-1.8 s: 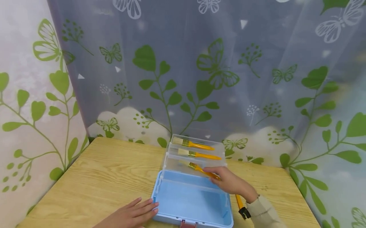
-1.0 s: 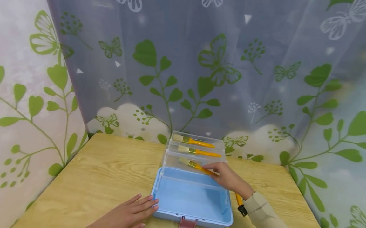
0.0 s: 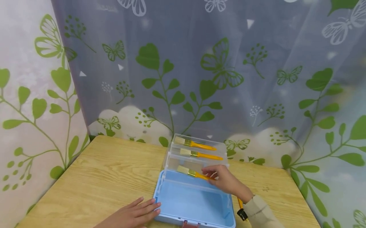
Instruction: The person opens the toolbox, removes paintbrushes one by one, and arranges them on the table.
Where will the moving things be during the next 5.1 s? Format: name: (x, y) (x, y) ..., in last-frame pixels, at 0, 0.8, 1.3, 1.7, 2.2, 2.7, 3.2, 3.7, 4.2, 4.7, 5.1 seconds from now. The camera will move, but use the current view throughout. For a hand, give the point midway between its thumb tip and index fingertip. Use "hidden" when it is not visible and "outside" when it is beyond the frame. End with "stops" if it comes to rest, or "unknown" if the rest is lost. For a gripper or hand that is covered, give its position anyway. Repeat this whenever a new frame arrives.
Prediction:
yellow-handled paintbrush: (198, 175) (200, 175) (200, 175) (202, 175) (201, 175) (202, 173) (203, 173) (209, 171) (218, 167) (224, 166) (234, 167)
right hand: (203, 173) (204, 176) (204, 175) (205, 177) (205, 176) (206, 176) (208, 176) (213, 174) (221, 171) (226, 171) (234, 173)

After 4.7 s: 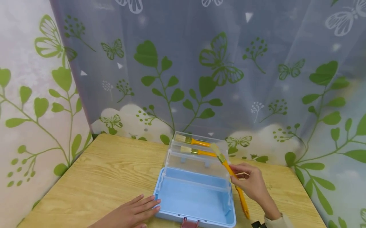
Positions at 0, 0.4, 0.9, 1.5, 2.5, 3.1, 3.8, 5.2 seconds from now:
yellow-handled paintbrush: (225, 163) (236, 165) (244, 176) (249, 183) (253, 195) (251, 194) (251, 194) (253, 205)
right hand: (227, 168) (236, 171) (243, 179) (248, 185) (251, 194) (250, 196) (249, 197) (230, 167)

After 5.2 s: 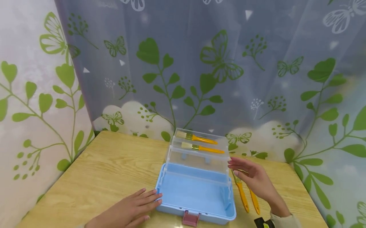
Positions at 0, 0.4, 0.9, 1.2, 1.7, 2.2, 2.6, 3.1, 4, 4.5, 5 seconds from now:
yellow-handled paintbrush: (202, 148) (202, 148) (202, 148) (202, 148) (201, 148) (201, 148) (202, 148) (202, 149) (207, 142) (209, 142) (212, 140)
right hand: (230, 162) (216, 144) (207, 146) (207, 147) (206, 148) (206, 149) (205, 148) (205, 149) (209, 144) (211, 145) (213, 143)

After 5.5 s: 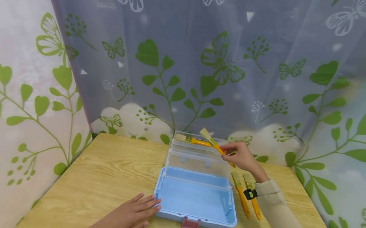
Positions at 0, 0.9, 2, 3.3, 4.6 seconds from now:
yellow-handled paintbrush: (217, 146) (225, 160) (244, 175) (264, 191) (267, 201)
right hand: (219, 150) (226, 162) (243, 176) (266, 188) (264, 202)

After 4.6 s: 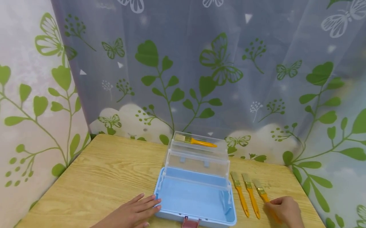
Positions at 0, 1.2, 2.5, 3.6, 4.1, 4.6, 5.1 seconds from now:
yellow-handled paintbrush: (266, 199) (264, 197) (266, 214) stops
right hand: (263, 201) (259, 198) (234, 170) (208, 144) (206, 139) (204, 140) (202, 140)

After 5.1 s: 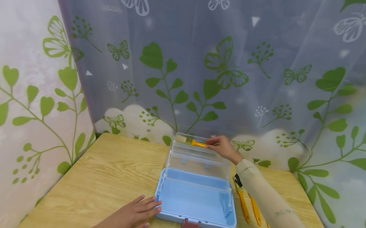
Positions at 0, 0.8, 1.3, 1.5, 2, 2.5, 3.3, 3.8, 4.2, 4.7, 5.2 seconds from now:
wide yellow-handled paintbrush: (196, 143) (197, 143) (198, 143) (199, 143) (201, 143) (205, 140) (212, 142) (222, 150) (231, 154) (238, 165) (245, 175)
right hand: (205, 143) (204, 145) (204, 145) (204, 145) (206, 146) (210, 144) (217, 148) (226, 157) (233, 162) (240, 170) (244, 179)

